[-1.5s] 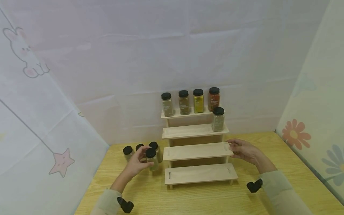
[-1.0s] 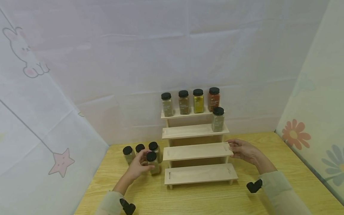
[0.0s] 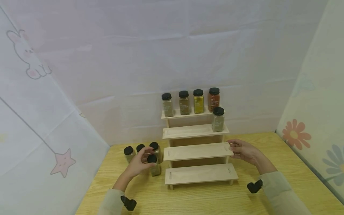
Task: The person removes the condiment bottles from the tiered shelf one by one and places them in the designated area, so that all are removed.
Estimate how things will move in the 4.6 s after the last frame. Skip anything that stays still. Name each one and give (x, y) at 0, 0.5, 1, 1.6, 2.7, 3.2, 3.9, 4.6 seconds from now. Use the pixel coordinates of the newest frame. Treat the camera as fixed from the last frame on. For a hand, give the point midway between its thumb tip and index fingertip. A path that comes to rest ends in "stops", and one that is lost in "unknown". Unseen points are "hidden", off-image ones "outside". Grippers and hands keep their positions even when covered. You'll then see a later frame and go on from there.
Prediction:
black-lidded jar of pale gray-green spice: (218, 119) (218, 119) (218, 119) (218, 119) (218, 120) (219, 120) (210, 119) (192, 125)
left hand: (150, 156) (163, 138) (180, 128) (195, 120) (214, 113) (214, 114) (207, 114) (188, 120)

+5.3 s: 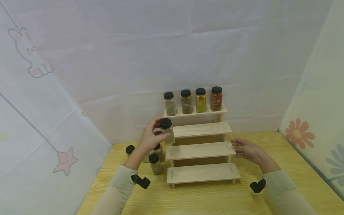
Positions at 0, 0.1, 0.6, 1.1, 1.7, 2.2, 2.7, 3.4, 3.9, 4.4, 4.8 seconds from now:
black-lidded jar of pale gray-green spice: (167, 131) (164, 133) (153, 139) (146, 144) (140, 149) (140, 156) (142, 162) (143, 165) stops
left hand: (163, 126) (160, 127) (149, 134) (141, 139) (134, 145) (135, 153) (137, 157) (138, 162) (136, 159) (137, 141) (141, 129)

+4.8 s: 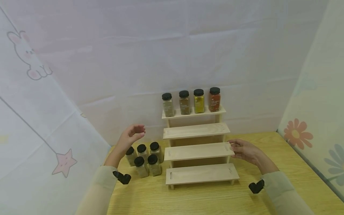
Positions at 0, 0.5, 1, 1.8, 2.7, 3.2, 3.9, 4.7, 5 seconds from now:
black-lidded jar of beige spice: (168, 105) (168, 105) (168, 105) (168, 105) (168, 105) (165, 106) (150, 116) (134, 134) (128, 140)
left hand: (139, 130) (145, 117) (151, 108) (159, 100) (165, 98) (163, 99) (148, 109) (130, 128) (124, 135)

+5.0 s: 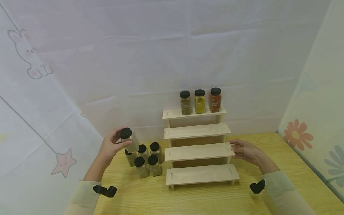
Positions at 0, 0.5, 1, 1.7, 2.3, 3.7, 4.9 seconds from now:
black-lidded jar of beige spice: (129, 140) (127, 150) (123, 157) (123, 164) (126, 169) stops
left hand: (125, 134) (122, 144) (118, 152) (118, 159) (121, 164) (136, 131) (175, 100)

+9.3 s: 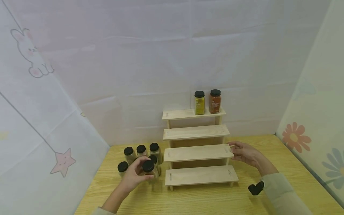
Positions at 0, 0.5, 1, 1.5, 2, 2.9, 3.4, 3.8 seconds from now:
black-lidded jar of brown spice: (150, 172) (154, 178) (153, 180) stops
left hand: (147, 168) (150, 174) (150, 176) (149, 167) (159, 148) (177, 121) (182, 108) (190, 100)

